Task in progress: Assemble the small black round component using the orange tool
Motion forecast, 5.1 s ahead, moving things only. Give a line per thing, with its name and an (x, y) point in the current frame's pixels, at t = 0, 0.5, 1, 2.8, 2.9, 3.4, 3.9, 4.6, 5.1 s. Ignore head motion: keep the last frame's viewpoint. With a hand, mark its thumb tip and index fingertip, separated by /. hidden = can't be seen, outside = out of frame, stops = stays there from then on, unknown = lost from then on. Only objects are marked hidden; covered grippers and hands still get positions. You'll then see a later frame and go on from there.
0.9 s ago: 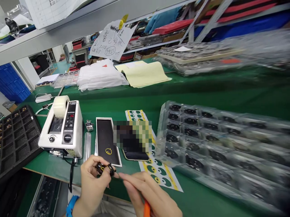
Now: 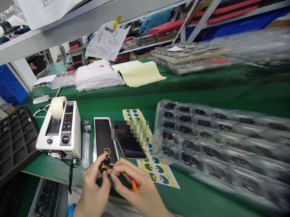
orange stick tool: (134, 184) (116, 156) (128, 154) hidden (144, 168) (133, 163) (130, 167) (122, 177) (122, 163)
black round component: (105, 165) (97, 161) (99, 163) (105, 163) (106, 163) (107, 163) (108, 164) (105, 163) (104, 164)
yellow ring-shaped film: (106, 168) (107, 151) (114, 156) stops
small grey disc: hidden hidden hidden hidden (116, 164) (107, 164) (107, 164) hidden hidden
left hand: (106, 171)/(106, 155) (99, 165)/(95, 152) (100, 165)/(97, 152) (103, 168)/(101, 151) (104, 169)/(102, 151) (106, 171)/(102, 152) (107, 172)/(103, 154) (104, 163)/(102, 158) (105, 161)/(104, 158)
right hand: (112, 170)/(116, 183) (116, 156)/(113, 159) (123, 152)/(122, 157) unknown

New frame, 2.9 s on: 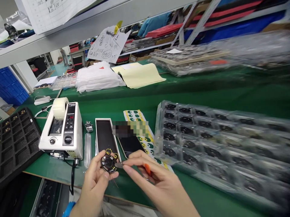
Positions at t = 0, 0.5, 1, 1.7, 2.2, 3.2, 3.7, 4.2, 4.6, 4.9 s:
orange stick tool: (147, 168) (136, 163) (133, 167) (125, 177) (124, 163) (129, 198) (128, 199) (128, 200) (131, 202) (132, 204)
black round component: (109, 163) (110, 164) (110, 164) (108, 163) (107, 165) (106, 175) (106, 175) (105, 177) (107, 178) (107, 178)
small grey disc: (119, 165) (110, 164) (110, 164) hidden hidden hidden hidden hidden hidden hidden
left hand: (107, 169)/(104, 151) (109, 171)/(105, 152) (110, 172)/(106, 154) (107, 163)/(105, 158) (108, 161)/(107, 158) (105, 173)/(107, 165) (106, 173)/(108, 166) (107, 174)/(109, 167) stops
right hand: (122, 163)/(122, 171) (113, 159)/(113, 171) (115, 159)/(115, 170) (113, 163)/(113, 165) (109, 157)/(110, 167) (114, 174)/(107, 173) (115, 175)/(107, 173) (115, 176)/(108, 175) (116, 179)/(109, 176) (117, 179)/(110, 177)

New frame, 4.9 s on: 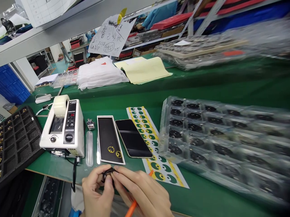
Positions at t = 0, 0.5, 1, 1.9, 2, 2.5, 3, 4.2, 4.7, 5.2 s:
orange stick tool: (135, 203) (137, 205) (137, 205) (141, 208) (142, 207) (136, 204) (135, 183) hidden hidden hidden
black round component: (109, 177) (110, 178) (111, 179) (106, 183) (106, 182) (104, 179) (105, 174) hidden hidden (114, 184)
left hand: (109, 172)/(110, 167) (110, 175)/(112, 169) (109, 176)/(112, 169) (110, 185)/(106, 179) (109, 184)/(106, 179) (109, 181)/(104, 179) (109, 168)/(109, 180) (54, 159)/(59, 168) (83, 172)/(82, 186) (112, 176)/(103, 190)
right hand: (119, 177)/(112, 175) (120, 179)/(113, 177) (121, 179)/(114, 176) (117, 185)/(124, 201) (115, 185)/(125, 203) (113, 182)/(122, 199) (114, 170)/(125, 195) unknown

